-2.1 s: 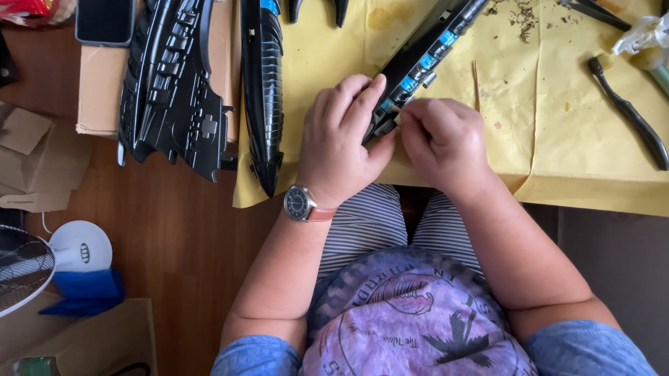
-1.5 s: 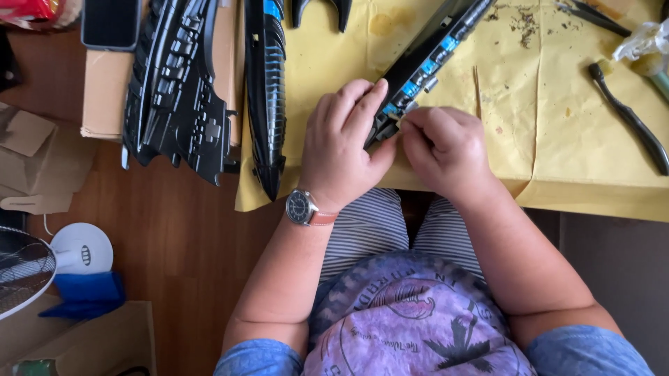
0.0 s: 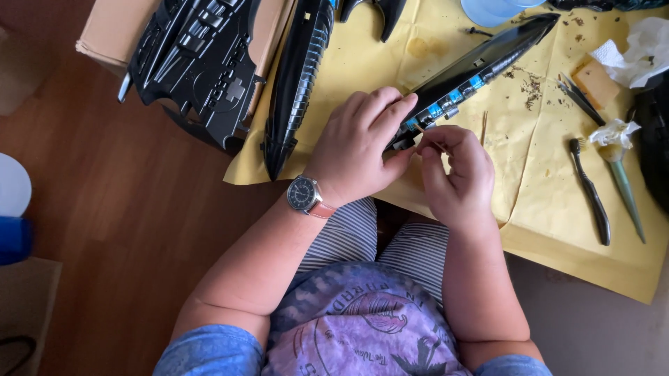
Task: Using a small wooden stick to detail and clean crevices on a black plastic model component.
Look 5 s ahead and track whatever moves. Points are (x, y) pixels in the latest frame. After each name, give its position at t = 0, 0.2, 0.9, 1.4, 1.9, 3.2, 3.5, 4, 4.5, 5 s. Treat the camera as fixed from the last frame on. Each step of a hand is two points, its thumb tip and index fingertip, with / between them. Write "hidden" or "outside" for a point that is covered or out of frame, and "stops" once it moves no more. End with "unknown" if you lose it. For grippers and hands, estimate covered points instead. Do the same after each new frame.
black plastic model part with blue patches: (465, 78) (467, 79) (466, 82) (464, 81) (469, 69) stops
short worn wooden stick: (432, 141) (439, 140) (484, 129) (450, 122) (433, 110) (437, 110) (434, 107) (434, 109) (433, 105) (432, 110)
right hand: (434, 150)/(428, 139) (435, 145)/(431, 136) (479, 137)/(499, 114) (457, 118)/(457, 122) (423, 108)/(424, 115) (427, 110)/(427, 119) (424, 107)/(426, 114) (423, 113)/(423, 119) (420, 107)/(421, 113) (420, 115)/(420, 122)

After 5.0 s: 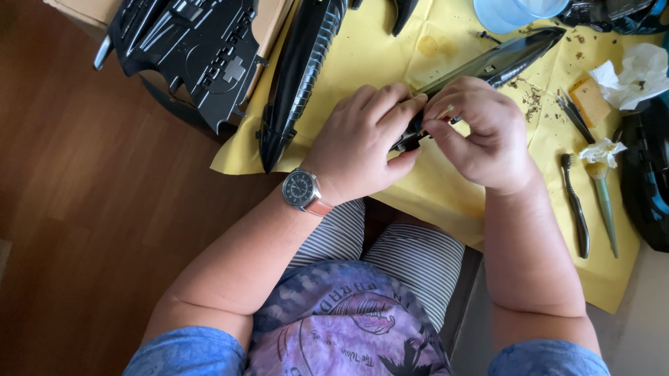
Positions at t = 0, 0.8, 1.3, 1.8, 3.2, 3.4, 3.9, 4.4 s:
black plastic model part with blue patches: (483, 71) (484, 68) (477, 84) (482, 82) (482, 87) (483, 82) (487, 86) (484, 90)
short worn wooden stick: (442, 113) (444, 112) (541, 94) (449, 152) (435, 146) (488, 149) (508, 152) (526, 154)
left hand: (419, 148)/(420, 102) (418, 147)/(419, 101) (417, 147)/(424, 100) (418, 148)/(431, 102) (418, 148)/(434, 105) (417, 145)/(428, 97) (424, 144)/(431, 100) (424, 147)/(428, 103)
right hand: (428, 116)/(428, 123) (432, 113)/(433, 120) (535, 103)/(551, 110) (441, 147)/(447, 157) (442, 156)/(436, 158) (486, 150)/(484, 153) (491, 155)/(494, 141) (480, 158)/(477, 161)

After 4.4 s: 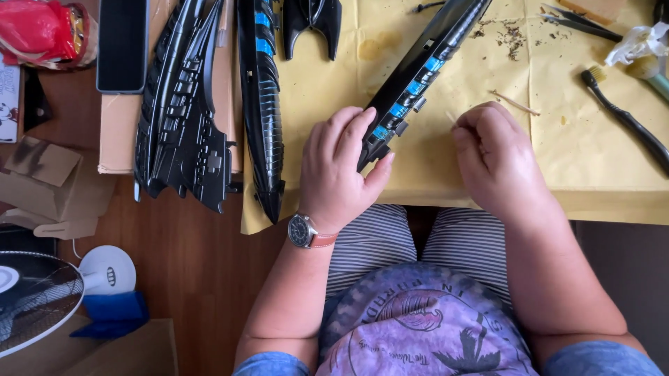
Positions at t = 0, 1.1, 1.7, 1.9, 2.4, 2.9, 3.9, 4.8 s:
black plastic model part with blue patches: (418, 75) (415, 89) (411, 88) stops
pointed wooden toothpick: (454, 122) (412, 151) (405, 148) (404, 146) (402, 144) (396, 137) (393, 140) (440, 143)
left hand: (389, 150)/(371, 112) (395, 155)/(387, 121) (394, 153)/(381, 115) stops
right hand: (463, 129)/(462, 133) (417, 153)/(421, 153) (417, 152)/(415, 154) (418, 151)/(415, 153) (417, 151)/(413, 151) (411, 149)/(407, 154) (409, 149)/(407, 151) (427, 154)/(424, 141)

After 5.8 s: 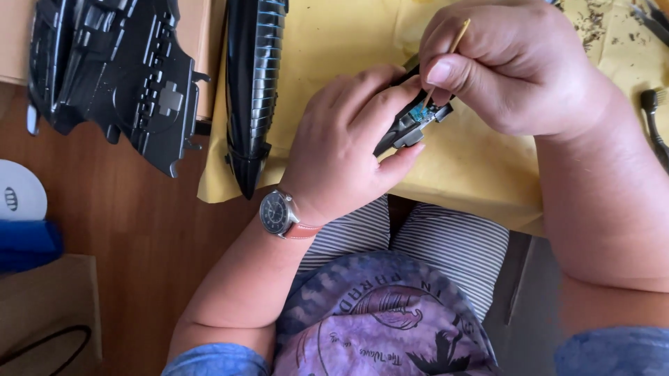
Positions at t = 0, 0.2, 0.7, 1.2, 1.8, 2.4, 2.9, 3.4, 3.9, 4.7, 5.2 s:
black plastic model part with blue patches: (410, 113) (407, 116) (409, 115) (408, 115) (407, 117) (408, 117) (406, 119) (405, 119) (406, 118) (407, 118) (452, 66)
pointed wooden toothpick: (447, 60) (444, 67) (445, 63) (444, 64) (444, 62) (444, 63) (444, 67) (444, 63) (443, 70) (443, 72) outside
right hand: (432, 66)/(437, 86) (429, 73)/(433, 91) (433, 66)/(431, 84) (426, 67)/(435, 88) (425, 66)/(432, 83) (423, 63)/(430, 88) (424, 71)/(439, 99) (423, 63)/(430, 88) (425, 73)/(439, 103) (426, 77)/(441, 104) outside

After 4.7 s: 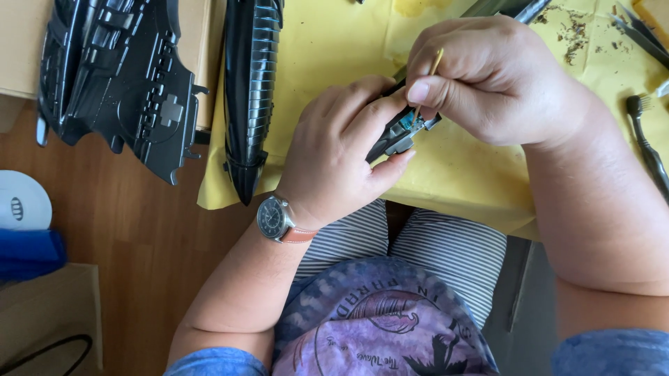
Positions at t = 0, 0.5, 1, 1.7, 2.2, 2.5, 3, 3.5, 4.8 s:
black plastic model part with blue patches: (397, 125) (438, 76) (482, 53) (485, 66) (481, 68) (472, 63) (470, 66) (469, 64) (474, 63)
pointed wooden toothpick: (429, 81) (525, 3) (465, 162) (429, 154) (426, 151) (439, 135) (435, 137) (437, 132) (434, 132)
left hand: (410, 145)/(406, 94) (411, 140)/(406, 87) (411, 147)/(411, 89) (416, 153)/(426, 100) (416, 152)/(428, 101) (419, 150)/(415, 89) stops
right hand: (412, 87)/(428, 112) (507, 10)/(507, 3) (461, 158)/(461, 155) (439, 165)/(431, 162) (438, 163)/(426, 158) (448, 152)/(445, 143) (446, 151)/(438, 145) stops

